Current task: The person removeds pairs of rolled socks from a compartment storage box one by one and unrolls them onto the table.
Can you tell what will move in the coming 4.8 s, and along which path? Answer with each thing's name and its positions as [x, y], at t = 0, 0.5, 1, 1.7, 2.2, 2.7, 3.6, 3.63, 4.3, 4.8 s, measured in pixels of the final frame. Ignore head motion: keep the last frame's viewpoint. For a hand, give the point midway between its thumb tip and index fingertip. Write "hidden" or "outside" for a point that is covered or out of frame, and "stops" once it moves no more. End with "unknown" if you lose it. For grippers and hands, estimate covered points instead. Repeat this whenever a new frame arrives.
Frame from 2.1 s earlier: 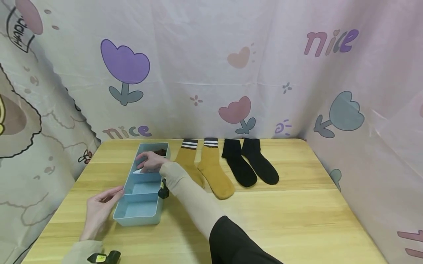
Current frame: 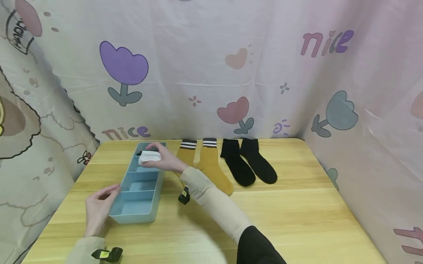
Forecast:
white ankle sock: [149, 157] [169, 164] [197, 183] [213, 215] [214, 216] [214, 218] [213, 224] [213, 224] [209, 225] [207, 226]
white ankle sock: [149, 157] [169, 164] [197, 183] [213, 215] [214, 216] [214, 218] [213, 227] [213, 227] [209, 228] [207, 228]
left hand: [112, 187] [111, 184] [110, 184] [112, 178] [203, 219] [202, 218] [195, 232] [195, 232] [191, 235] [188, 236]
right hand: [138, 158] [162, 167] [186, 187] [207, 218] [209, 219] [211, 223] [217, 227] [217, 227] [211, 220] [210, 217]

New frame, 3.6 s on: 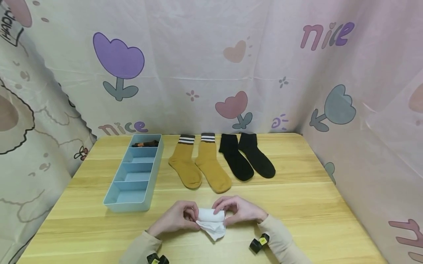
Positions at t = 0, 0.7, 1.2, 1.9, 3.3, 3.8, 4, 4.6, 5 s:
white ankle sock: [211, 219] [207, 220] [205, 221] [202, 221] [198, 221] [197, 220] stops
white ankle sock: [211, 222] [207, 223] [205, 223] [202, 223] [198, 224] stops
left hand: [193, 227] [190, 230] [187, 231] [185, 230] [183, 232] [181, 232] [180, 232] [179, 232] [176, 229]
right hand: [215, 222] [209, 215] [208, 212] [206, 208] [200, 203] [199, 200] [201, 198] stops

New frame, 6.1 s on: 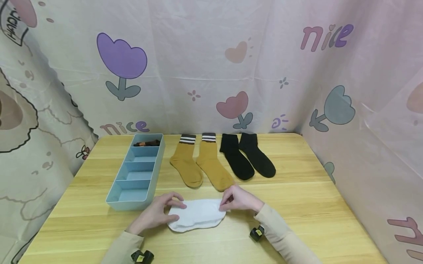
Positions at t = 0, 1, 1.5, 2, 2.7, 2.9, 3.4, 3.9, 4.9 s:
white ankle sock: [197, 213] [194, 212] [191, 215] [190, 217] [190, 217] [191, 216] [199, 211] [217, 210] [215, 211]
white ankle sock: [196, 221] [190, 219] [188, 220] [187, 222] stops
left hand: [176, 212] [170, 197] [169, 195] [169, 194] [169, 193] [169, 191] [175, 186] [192, 188] [193, 193]
right hand: [216, 212] [212, 225] [210, 235] [208, 241] [208, 240] [209, 239] [222, 233] [240, 229] [238, 227]

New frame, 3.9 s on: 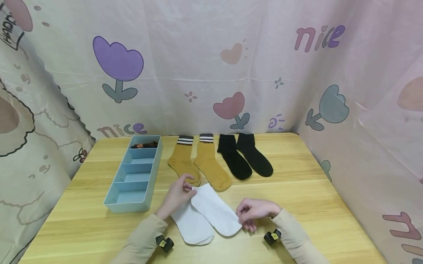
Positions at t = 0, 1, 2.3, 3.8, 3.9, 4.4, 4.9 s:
left hand: [190, 188] [191, 194] [190, 195] [158, 172] [146, 169] [114, 170] [112, 175]
right hand: [238, 228] [236, 227] [235, 229] [227, 206] [226, 204] [217, 189] [202, 168]

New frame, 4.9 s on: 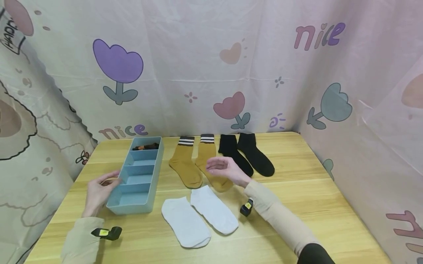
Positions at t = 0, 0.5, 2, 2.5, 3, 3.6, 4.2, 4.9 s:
pair of brown socks with orange labels: [145, 147] [145, 147] [145, 156] [146, 156] [147, 155] [147, 155] [149, 149] [200, 164]
left hand: [114, 177] [117, 186] [116, 192] [116, 192] [116, 192] [117, 191] [117, 190] [108, 185]
right hand: [203, 169] [173, 152] [136, 153] [136, 155] unknown

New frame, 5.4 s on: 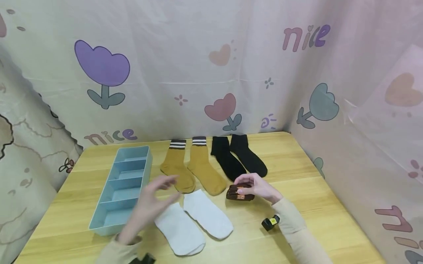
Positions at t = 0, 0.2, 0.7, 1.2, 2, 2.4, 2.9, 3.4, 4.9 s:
pair of brown socks with orange labels: [240, 192] [243, 196] [246, 198] [247, 199] [248, 201] [252, 206] [252, 207] [254, 208] [256, 208]
left hand: [171, 187] [205, 194] [233, 198] [233, 193] [236, 197] [241, 203] [240, 206] [244, 210] [244, 219]
right hand: [232, 190] [235, 195] [239, 197] [245, 201] [251, 204] [253, 200] [253, 200] [252, 196] [254, 188]

